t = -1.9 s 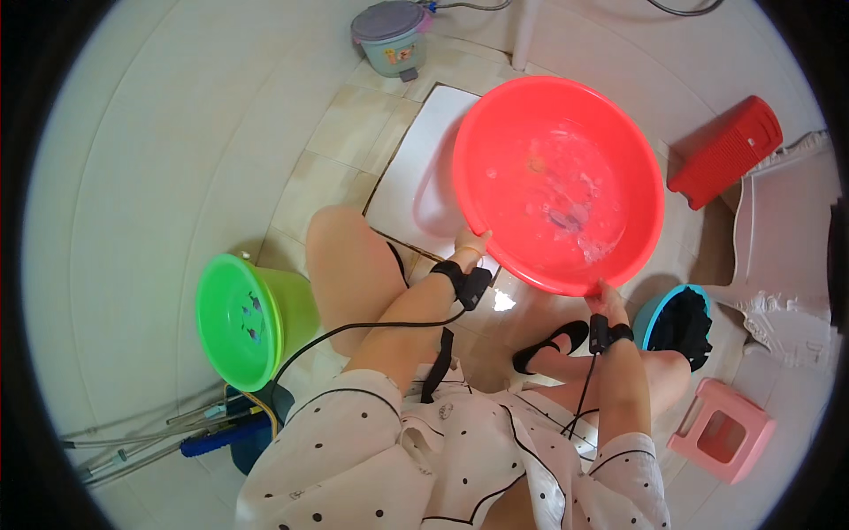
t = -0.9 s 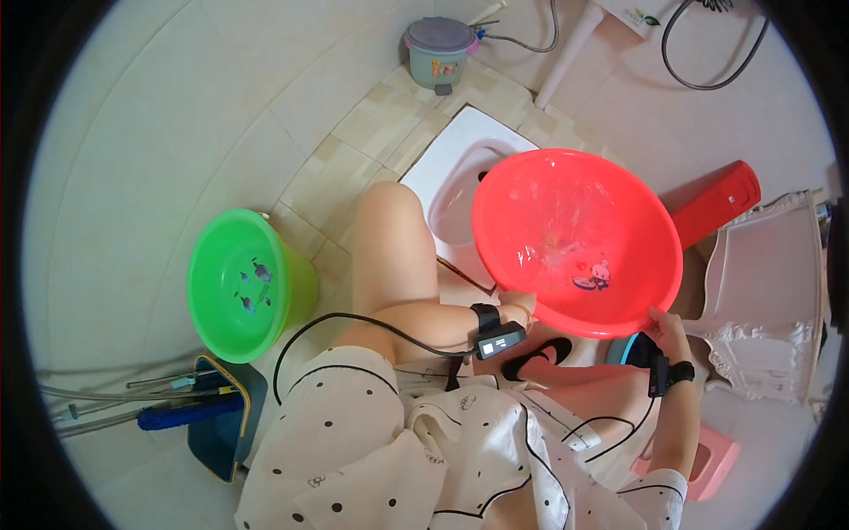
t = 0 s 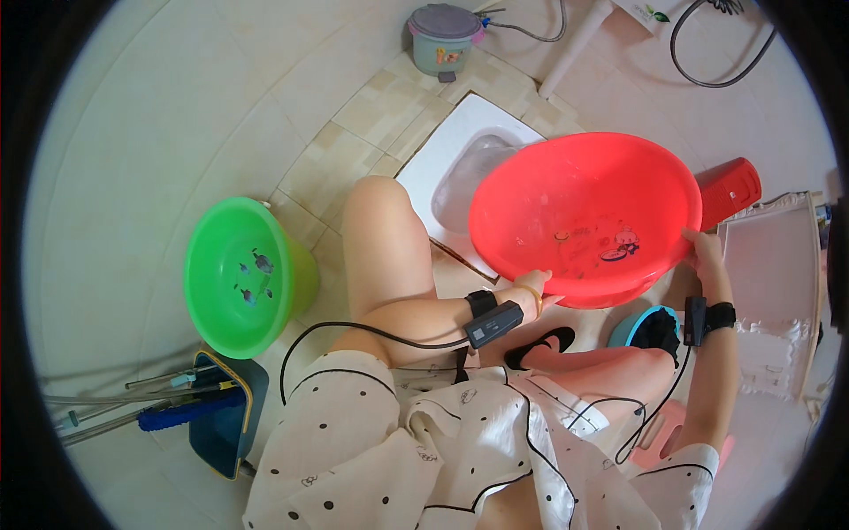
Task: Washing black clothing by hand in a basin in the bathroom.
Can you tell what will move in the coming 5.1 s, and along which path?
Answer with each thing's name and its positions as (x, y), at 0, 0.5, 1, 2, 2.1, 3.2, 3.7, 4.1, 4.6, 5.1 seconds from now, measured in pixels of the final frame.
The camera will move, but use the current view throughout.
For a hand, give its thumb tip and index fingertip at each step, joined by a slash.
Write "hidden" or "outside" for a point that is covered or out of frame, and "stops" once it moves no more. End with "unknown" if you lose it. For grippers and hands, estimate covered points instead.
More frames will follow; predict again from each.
large red plastic basin: (585, 220) (582, 209) (583, 198) (554, 139) (554, 139) (553, 156) (611, 200) (633, 225) (633, 170) (634, 181)
left hand: (548, 269)/(545, 272) (531, 250)/(534, 257) (524, 261)/(531, 264) (553, 254)/(560, 267) (554, 254)/(560, 267) (559, 268)/(567, 286) (551, 222)/(552, 211) (579, 158)/(601, 124) (567, 151)/(585, 133) (552, 168)/(565, 153)
right hand: (687, 225)/(685, 228) (681, 187)/(679, 198) (647, 138)/(651, 149) (570, 153)/(589, 145) (570, 155)/(588, 147) (623, 165)/(644, 158) (663, 194)/(677, 183) (681, 215)/(691, 202) (689, 219)/(698, 199) (671, 230)/(674, 207)

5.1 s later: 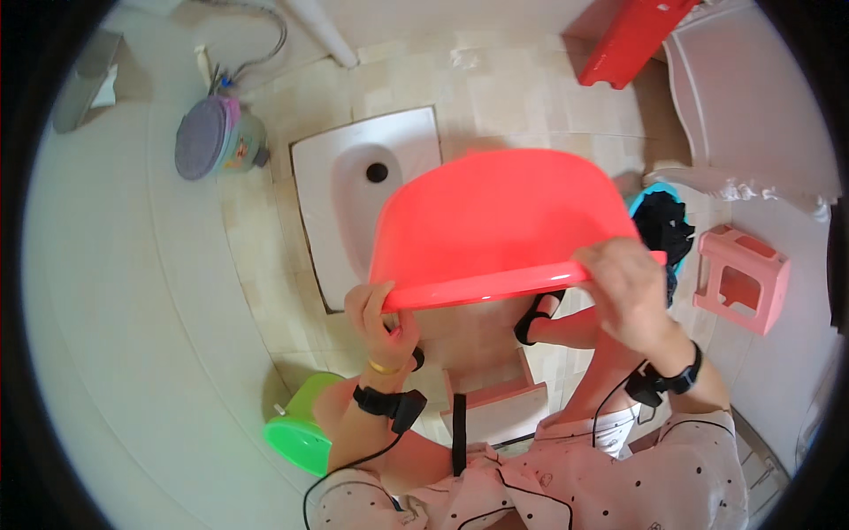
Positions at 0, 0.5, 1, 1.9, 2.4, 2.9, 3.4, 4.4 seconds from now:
large red plastic basin: (504, 232) (584, 246) (645, 186) (634, 132) (667, 132) (680, 94) (663, 116) (628, 120)
red plastic washboard: (634, 37) (634, 37) (634, 37) (634, 37) (634, 37) (634, 37) (642, 21) (650, 44)
left hand: (396, 302)/(391, 285) (551, 302)/(555, 282) (628, 191)/(614, 146) (622, 43)/(593, 6) (654, 102)/(611, 62) (689, 148)/(639, 97) (725, 266)/(684, 226) (701, 292)/(668, 294)
right hand: (592, 283)/(585, 255) (716, 330)/(728, 300) (710, 430)/(713, 424) outside (667, 482)/(665, 478) (773, 185)/(767, 182) (677, 11)/(668, 13) (687, 13)/(682, 19)

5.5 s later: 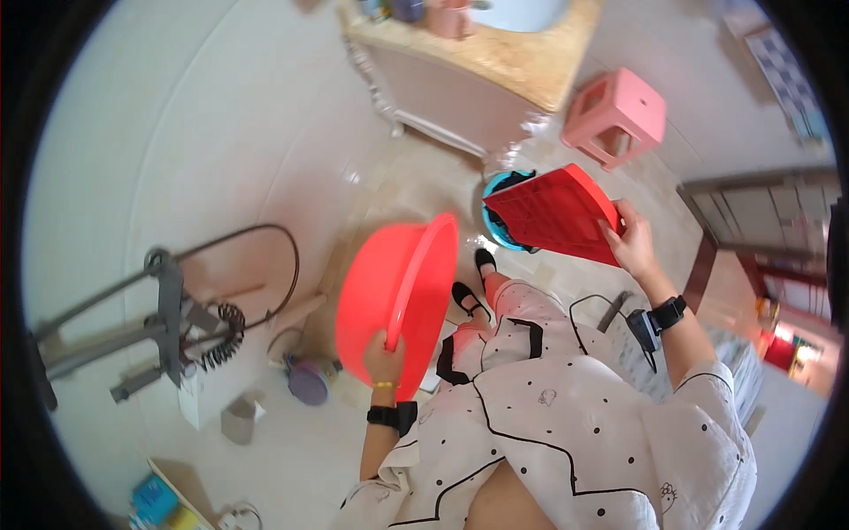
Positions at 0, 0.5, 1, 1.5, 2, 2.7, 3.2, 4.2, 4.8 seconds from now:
large red plastic basin: (397, 302) (506, 269) (674, 240) (746, 225) (762, 226) (775, 248) (781, 284) (783, 301) (778, 299)
red plastic washboard: (554, 215) (660, 290) (684, 300) (711, 295) (729, 295) (744, 315) (748, 331) (756, 345) (751, 347)
left hand: (401, 334)/(391, 344) (485, 306)/(472, 304) (663, 243)/(659, 239) (743, 215)/(742, 208) (762, 219)/(762, 213) (775, 245)/(777, 240) (781, 283)/(783, 279) (782, 305)/(783, 302) (776, 299)/(778, 296)
right hand: (605, 222)/(610, 210) (693, 315)/(697, 315) (711, 313)/(710, 319) (734, 301)/(728, 312) (751, 302)/(743, 312) (760, 323)/(755, 332) (762, 340)/(757, 347) (765, 355)/(765, 358) (760, 354)/(761, 353)

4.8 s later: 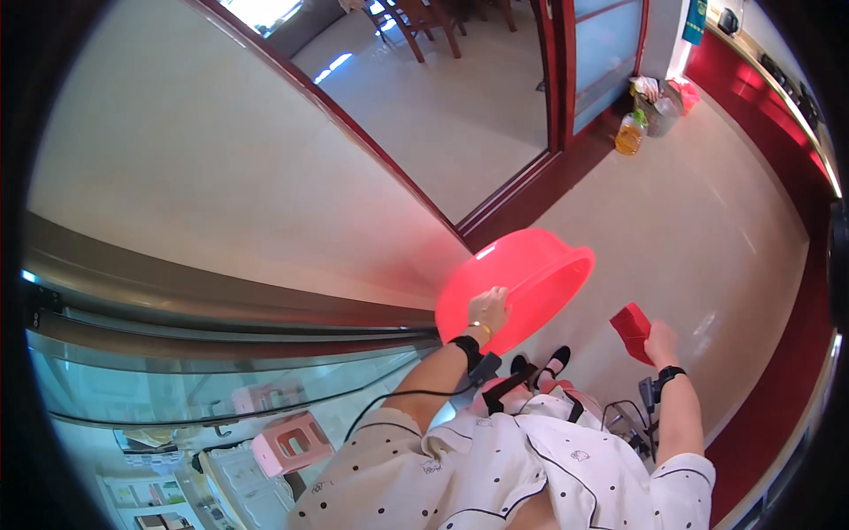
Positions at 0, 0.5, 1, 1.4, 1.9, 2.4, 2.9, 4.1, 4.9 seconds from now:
large red plastic basin: (513, 289) (501, 291) (502, 291) (501, 292) (512, 265) (512, 245) (488, 214) (355, 134) (296, 115)
red plastic washboard: (634, 331) (635, 282) (610, 208) (548, 158) (496, 107) (473, 81) (457, 67) (367, 56) (327, 48)
left hand: (509, 303)/(502, 294) (504, 302)/(495, 298) (509, 309)/(498, 309) (516, 301)/(505, 305) (531, 283)/(524, 291) (538, 260)/(536, 270) (519, 213)/(522, 226) (359, 128)/(360, 134) (292, 118)/(290, 123)
right hand: (653, 335)/(654, 327) (663, 270)/(662, 272) (618, 190)/(620, 193) (560, 134)/(559, 135) (500, 87)/(499, 86) (472, 57)/(473, 59) (458, 47)/(458, 47) (367, 41)/(369, 42) (328, 34)/(330, 34)

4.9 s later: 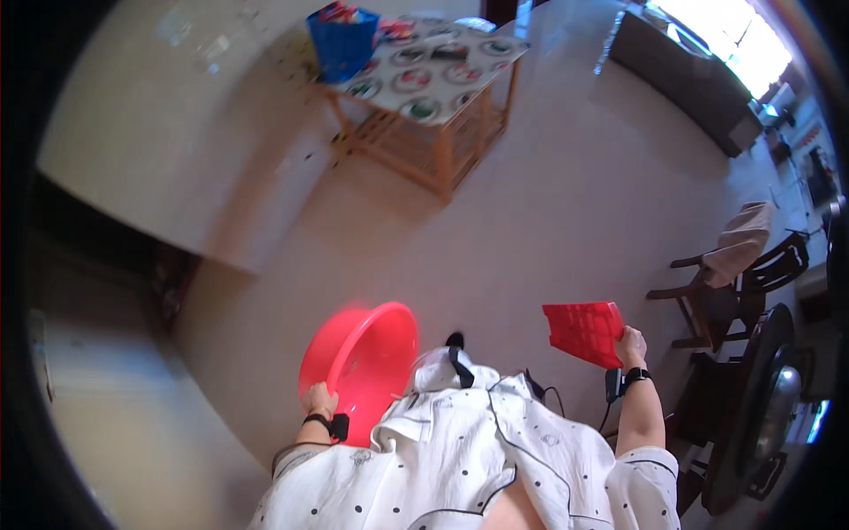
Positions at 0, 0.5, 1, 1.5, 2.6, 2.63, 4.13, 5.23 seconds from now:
large red plastic basin: (359, 368) (440, 225) (517, 168) (543, 112) (566, 4) (566, 1) outside outside
red plastic washboard: (584, 331) (632, 193) (636, 119) (640, 70) outside outside outside outside
dark red wooden door: (499, 11) (499, 11) (499, 11) (499, 11) (499, 11) (499, 11) (499, 11) outside
left hand: (338, 388)/(328, 386) (428, 247)/(417, 246) (506, 182)/(496, 184) (546, 121)/(539, 123) (562, 2)/outside outside outside outside
right hand: (625, 328)/(627, 326) (656, 187)/(656, 188) (652, 115)/(656, 114) (652, 70)/(654, 69) outside outside outside outside

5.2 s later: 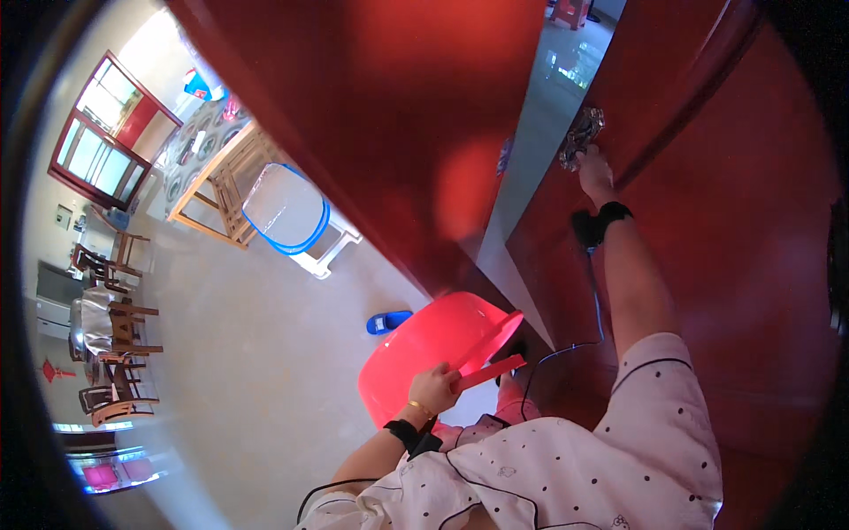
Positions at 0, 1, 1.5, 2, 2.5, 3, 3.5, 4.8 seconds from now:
large red plastic basin: (435, 358) (572, 237) (589, 173) (595, 90) (590, 50) (598, 29) (565, 7) (536, 29)
red plastic washboard: (486, 374) (618, 254) (622, 184) (618, 97) (615, 57) (613, 31) (581, 6) (531, 27)
dark red wooden door: (690, 225) (745, 242) (752, 234) (743, 238) (698, 142) hidden hidden hidden
left hand: (457, 383)/(455, 378) (596, 264)/(596, 256) (608, 180)/(608, 171) (608, 87)/(600, 83) (609, 51)/(603, 49) (606, 24)/(601, 23) (578, 4)/(575, 5) (517, 25)/(509, 26)
right hand: (580, 152)/(586, 146) (684, 152)/(687, 140) (713, 179)/(717, 172) (733, 208)/(737, 204) (733, 148)/(741, 150) (684, 123)/(685, 127) (656, 75)/(657, 79) (633, 34)/(634, 35)

